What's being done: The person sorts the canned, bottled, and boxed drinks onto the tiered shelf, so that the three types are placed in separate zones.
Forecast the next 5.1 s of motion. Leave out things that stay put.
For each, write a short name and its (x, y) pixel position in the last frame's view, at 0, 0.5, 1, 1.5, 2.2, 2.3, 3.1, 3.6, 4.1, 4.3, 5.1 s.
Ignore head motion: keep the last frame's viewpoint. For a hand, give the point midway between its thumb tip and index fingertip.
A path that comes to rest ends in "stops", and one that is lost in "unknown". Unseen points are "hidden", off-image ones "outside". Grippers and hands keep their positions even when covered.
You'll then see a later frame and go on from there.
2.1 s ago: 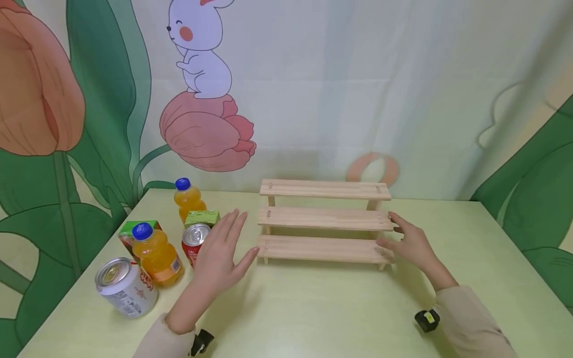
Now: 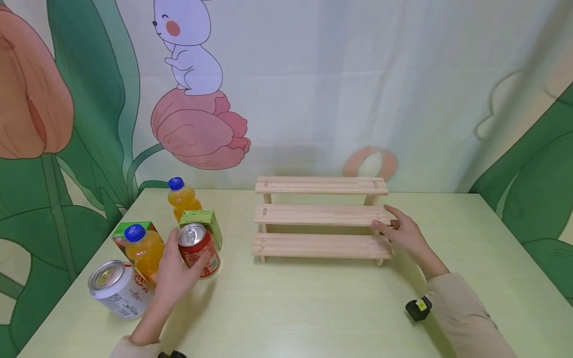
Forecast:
red drink can: (199, 250) (199, 250) (201, 251) (205, 242) (216, 228) (218, 226) (240, 204) (253, 200) (266, 193) (271, 191) (286, 188)
left hand: (201, 234) (203, 233) (206, 234) (210, 228) (221, 212) (224, 210) (245, 191) (256, 185) (268, 180) (274, 178) (291, 176)

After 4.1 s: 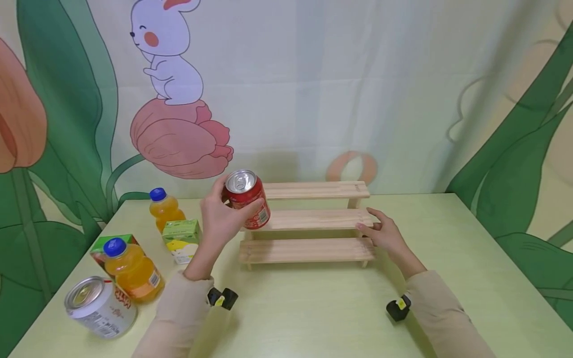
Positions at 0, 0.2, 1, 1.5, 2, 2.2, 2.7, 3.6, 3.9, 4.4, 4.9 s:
red drink can: (248, 200) (253, 198) (269, 193) (277, 191) (281, 188) (284, 187) (294, 181) (310, 182) (315, 181) (320, 181) (321, 179)
left hand: (252, 186) (257, 184) (274, 181) (282, 178) (286, 176) (289, 174) (298, 168) (314, 169) (318, 168) stops

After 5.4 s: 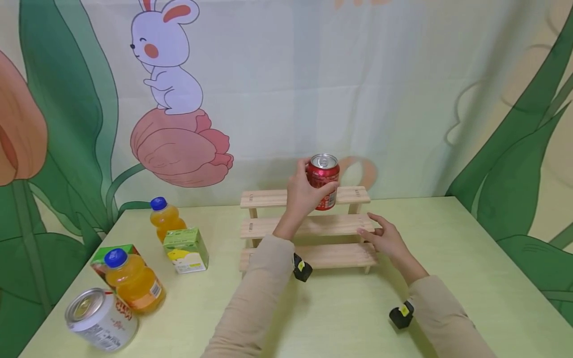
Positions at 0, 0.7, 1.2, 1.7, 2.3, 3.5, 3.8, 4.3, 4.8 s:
left hand: (323, 171) (324, 170) (326, 168) (328, 167) (329, 166) (326, 164) (320, 166) (313, 169) (310, 173)

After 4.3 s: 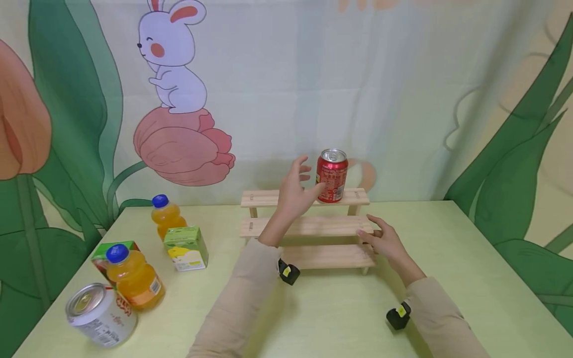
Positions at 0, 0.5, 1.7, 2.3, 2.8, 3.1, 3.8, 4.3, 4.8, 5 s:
left hand: (314, 170) (311, 174) (301, 193) (296, 204) (287, 213) (281, 218) (266, 227) (256, 234) (249, 240) (246, 243)

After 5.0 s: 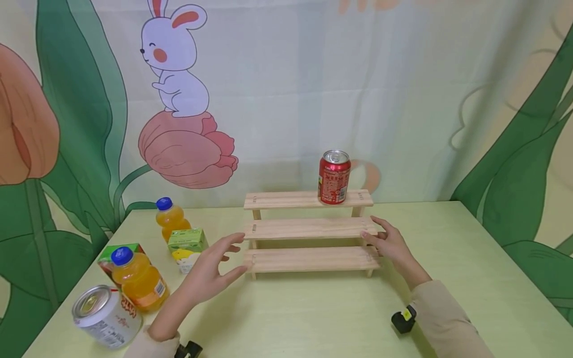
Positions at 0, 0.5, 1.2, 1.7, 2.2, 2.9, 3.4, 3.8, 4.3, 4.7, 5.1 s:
left hand: (249, 245) (242, 249) (228, 254) (213, 254) (195, 252) (169, 255) (150, 258) (133, 262) (114, 269) (109, 275) (116, 286)

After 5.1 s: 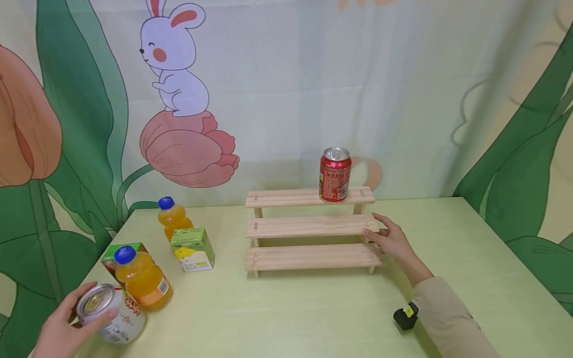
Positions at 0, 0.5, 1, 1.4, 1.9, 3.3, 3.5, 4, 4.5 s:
white drink can: (111, 313) (112, 315) (107, 322) (121, 322) (135, 314) (191, 259) (199, 249) (216, 235) (228, 223)
left hand: (120, 285) (124, 289) (121, 294) (132, 293) (146, 287) (194, 239) (200, 231) (217, 218) (231, 209)

